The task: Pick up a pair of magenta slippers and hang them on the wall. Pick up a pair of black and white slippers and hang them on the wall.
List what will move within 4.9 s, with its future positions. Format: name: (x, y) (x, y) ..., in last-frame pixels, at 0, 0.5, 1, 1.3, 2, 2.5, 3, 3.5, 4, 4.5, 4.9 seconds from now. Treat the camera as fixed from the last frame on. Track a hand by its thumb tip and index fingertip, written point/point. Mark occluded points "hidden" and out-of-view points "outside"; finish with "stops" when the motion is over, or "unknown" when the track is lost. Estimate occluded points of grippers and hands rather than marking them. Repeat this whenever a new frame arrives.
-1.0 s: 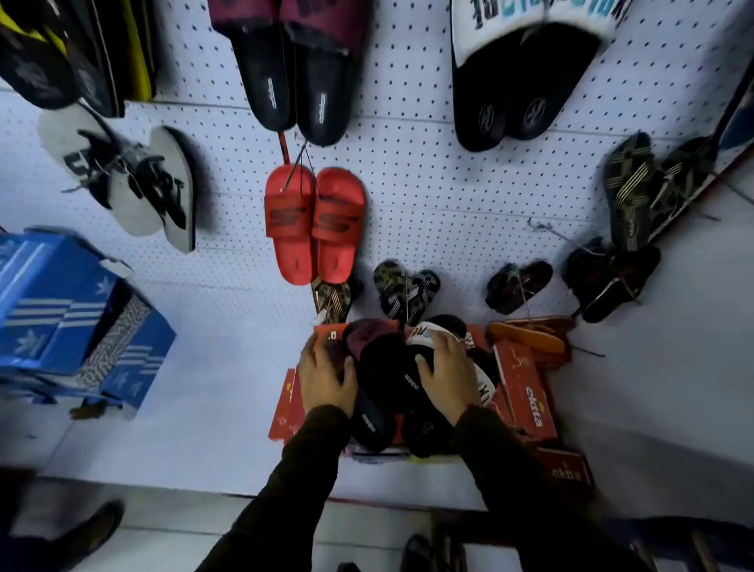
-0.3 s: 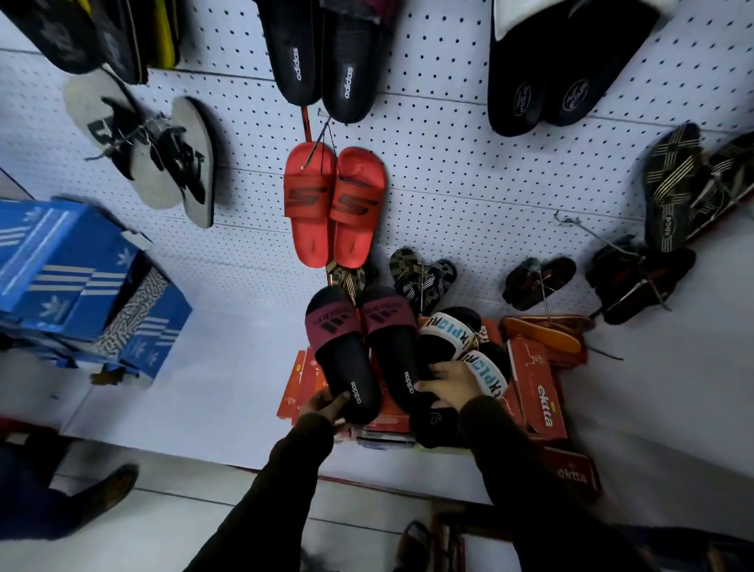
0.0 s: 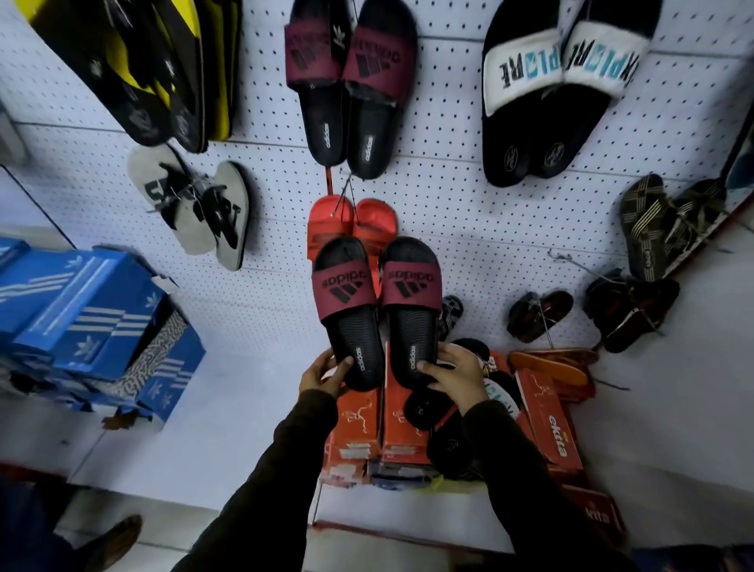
pair of magenta and black Adidas slippers: (378, 309) (346, 176) (326, 24) (332, 89) (340, 93) stops
pair of black and white Explore slippers: (469, 407) (469, 407) (469, 407) (469, 407) (469, 407) (470, 390) (469, 399) (478, 379) (539, 261) (656, 78) (606, 99)
left hand: (349, 363)/(339, 353) (302, 243)/(295, 231) (269, 93)/(260, 84) (286, 143)/(277, 134) (360, 276)/(358, 270) (423, 397)/(407, 380) (432, 407)/(421, 397) (435, 405)/(420, 400) (469, 301)/(452, 289) (528, 167)/(514, 152) (519, 161)/(500, 157)
right hand: (418, 367)/(428, 346) (392, 255)/(410, 234) (382, 124)/(405, 105) (376, 167)/(398, 151) (410, 279)/(421, 264) (478, 431)/(490, 437) (475, 456)/(485, 453) (493, 438)/(496, 429) (548, 334)/(557, 316) (649, 189)/(662, 165) (620, 175)/(626, 158)

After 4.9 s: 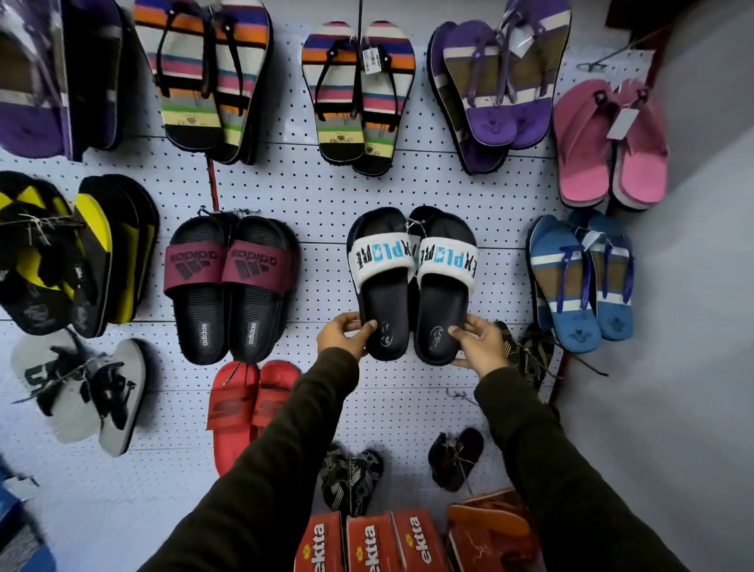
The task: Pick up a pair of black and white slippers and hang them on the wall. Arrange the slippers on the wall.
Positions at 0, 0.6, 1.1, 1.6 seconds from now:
pair of black and white Explore slippers: (413, 284) (411, 273) (398, 273) (383, 273)
left hand: (374, 326)/(363, 322) (410, 294)/(401, 260) (374, 292)/(368, 258) (214, 293)/(204, 261)
right hand: (452, 329)/(455, 316) (428, 297)/(439, 262) (410, 295)/(423, 266) (241, 295)/(254, 255)

